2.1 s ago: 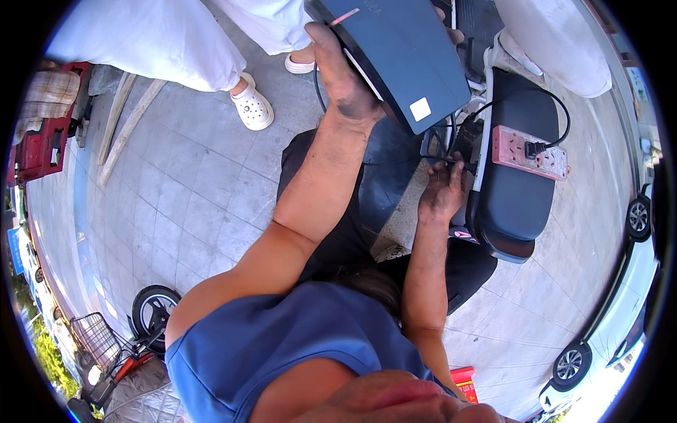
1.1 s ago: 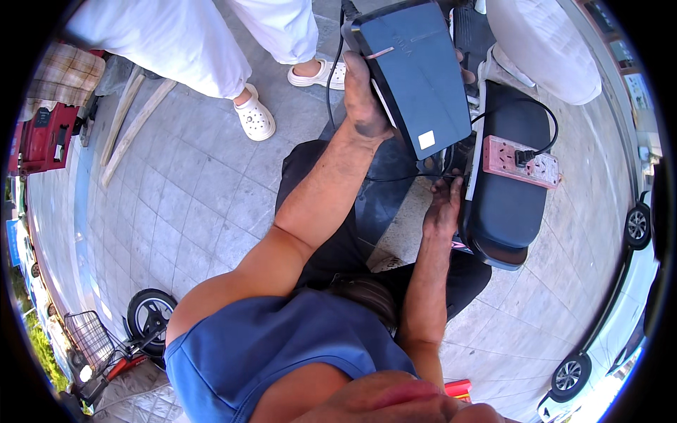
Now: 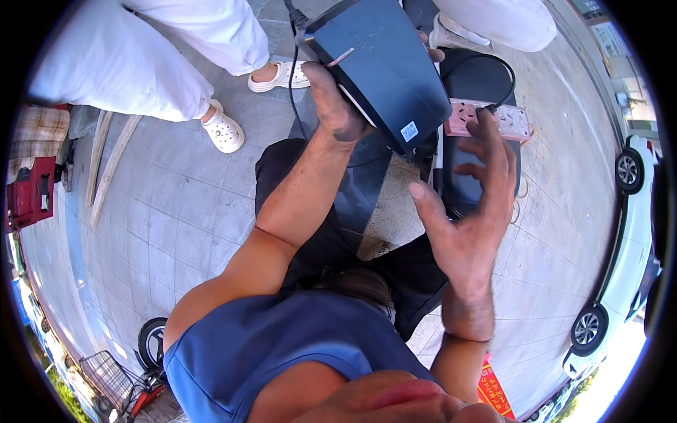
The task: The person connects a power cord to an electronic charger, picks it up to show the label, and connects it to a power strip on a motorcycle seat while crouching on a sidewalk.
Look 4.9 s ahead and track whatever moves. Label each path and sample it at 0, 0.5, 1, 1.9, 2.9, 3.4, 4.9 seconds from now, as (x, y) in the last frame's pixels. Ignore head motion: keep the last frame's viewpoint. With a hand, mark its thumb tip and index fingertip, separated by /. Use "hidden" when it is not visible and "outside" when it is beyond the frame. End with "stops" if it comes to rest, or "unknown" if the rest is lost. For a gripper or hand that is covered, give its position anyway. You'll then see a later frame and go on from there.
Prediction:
black battery charger with cords: (379, 66) (501, 21) (509, 29) (567, 55) (526, 42) (468, 34) (484, 25)
left hand: (279, 79)/(397, 20) (407, 65)/(414, 72) (411, 157)/(407, 146) (422, 155)/(412, 146) (432, 145)/(427, 146) (429, 146)/(425, 149) (406, 51)/(389, 21)
right hand: (418, 181)/(483, 114) (563, 50)/(475, 25) (558, 70)/(483, 34) (602, 100)/(531, 40) (587, 106)/(505, 33) (535, 70)/(450, 44) (558, 75)/(464, 46)

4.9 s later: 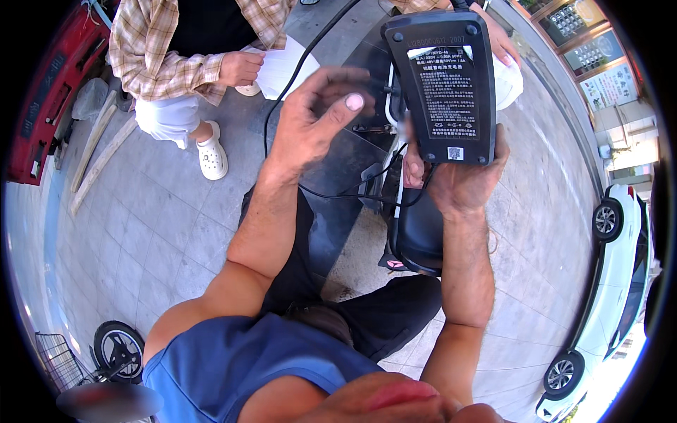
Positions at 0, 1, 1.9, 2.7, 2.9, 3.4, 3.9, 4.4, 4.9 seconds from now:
black battery charger with cords: (444, 87) (386, 140) (389, 153) (388, 155) (389, 155) (441, 216) (459, 186) (421, 169) (412, 160)
left hand: (370, 110)/(364, 82) (379, 104)/(364, 64) (381, 111)/(382, 83) (381, 124)/(377, 76) (381, 125)/(378, 76) (432, 210)/(444, 145) (423, 196)/(404, 127) (402, 145)/(392, 89) (356, 167)/(354, 155)
right hand: (512, 130)/(424, 106) (432, 158)/(389, 118) (420, 130)/(430, 93) (420, 131)/(432, 94) (420, 132)/(431, 95) (540, 153)/(454, 106) (511, 194)/(446, 146) (470, 192)/(427, 143) (467, 199)/(417, 140)

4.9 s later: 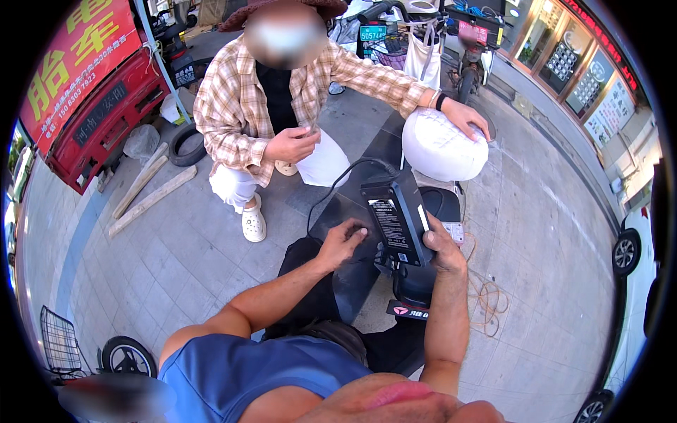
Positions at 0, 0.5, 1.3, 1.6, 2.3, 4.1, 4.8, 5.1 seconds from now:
black battery charger with cords: (396, 219) (412, 265) (411, 263) (433, 255) (444, 255) (400, 269) stops
left hand: (366, 232)/(366, 225) (382, 267)/(387, 263) (392, 258)/(397, 258) (397, 258)/(397, 262) (398, 265)/(400, 251) (388, 261)/(398, 240) stops
right hand: (427, 237)/(402, 208) (429, 290)/(414, 254) (427, 284)/(411, 252) (453, 279)/(437, 255) (464, 278)/(440, 250) (393, 287)/(428, 242) stops

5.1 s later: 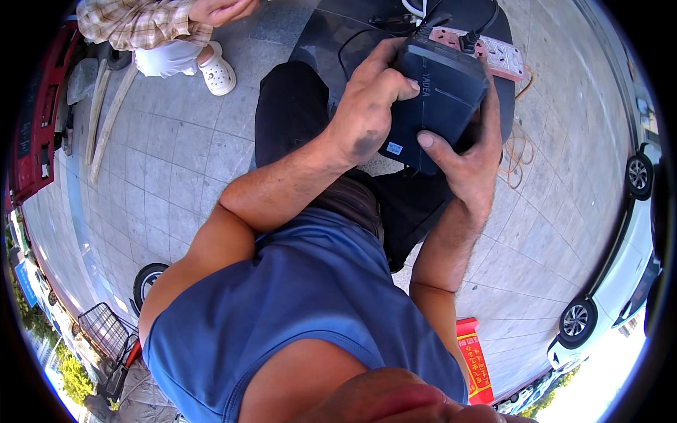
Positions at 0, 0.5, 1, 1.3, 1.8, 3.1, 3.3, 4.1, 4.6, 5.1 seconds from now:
black battery charger with cords: (432, 104) (426, 99) (435, 98) (429, 101) (439, 116) (460, 114) (459, 112) (469, 117) (456, 111) (488, 178)
left hand: (404, 84)/(419, 47) (393, 77)/(418, 39) (408, 76)/(424, 35) (394, 70)/(418, 37) (409, 71)/(430, 36) (459, 51)/(464, 34) (465, 66)/(473, 36) (456, 92)/(483, 42) (448, 72)/(459, 35) (459, 147)/(506, 132)
right hand: (417, 134)/(480, 61) (407, 129)/(479, 61) (415, 126)/(485, 62) (412, 124)/(481, 62) (442, 128)/(480, 68) (483, 123)/(485, 75) (494, 108)/(480, 68) (496, 120)/(493, 68) (469, 109)/(491, 65) (503, 176)/(517, 126)

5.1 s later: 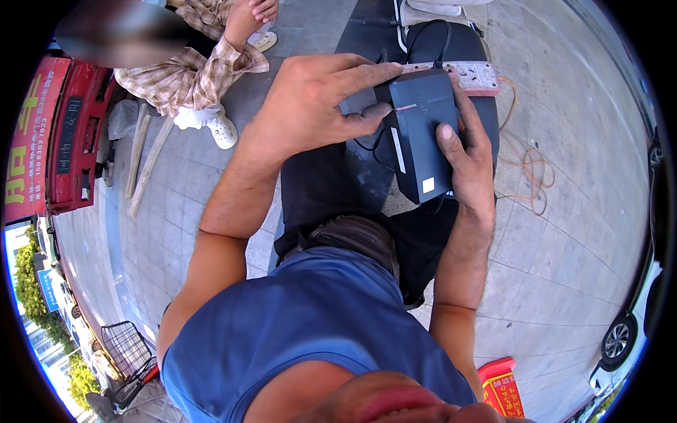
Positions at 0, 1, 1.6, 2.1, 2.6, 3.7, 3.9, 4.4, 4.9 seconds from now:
black battery charger with cords: (421, 133) (436, 141) (436, 147) (442, 146) (435, 146) (431, 112) (431, 104) (485, 112) (426, 95)
left hand: (371, 108)/(398, 70) (407, 123)/(408, 87) (405, 125)/(407, 90) (417, 127)/(433, 85) (433, 118)/(418, 84) (423, 123)/(401, 94) (423, 113)/(404, 86) (407, 124)/(405, 109) (414, 125)/(415, 111)
right hand: (436, 125)/(449, 81) (436, 139)/(462, 94) (438, 143)/(457, 97) (460, 139)/(457, 102) (430, 145)/(458, 96) (409, 157)/(469, 91) (405, 159)/(468, 86) (468, 166)/(487, 104) (408, 147)/(473, 89)

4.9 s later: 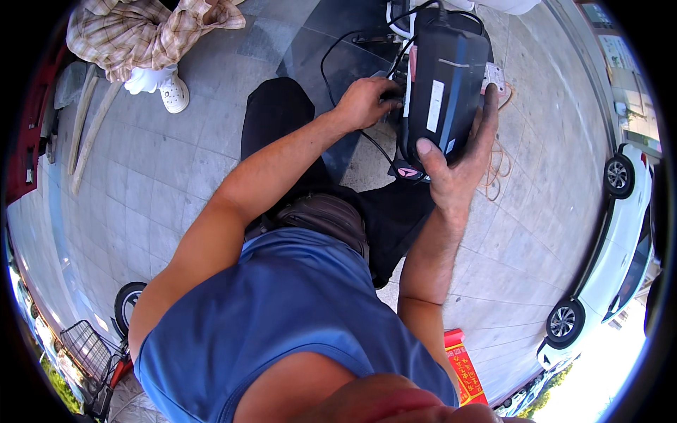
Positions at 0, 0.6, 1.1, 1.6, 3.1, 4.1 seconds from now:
black battery charger with cords: (444, 87) (423, 98) (440, 103) (460, 115) (413, 96) (411, 94)
left hand: (397, 107)/(399, 92) (402, 115)/(408, 98) (401, 113)/(410, 92) (402, 111)/(405, 96) (416, 108)/(423, 88) (405, 104)/(410, 93)
right hand: (418, 140)/(491, 92) (402, 142)/(498, 118) (410, 151)/(493, 114) (413, 160)/(485, 116) (394, 137)/(467, 95) (394, 133)/(467, 97)

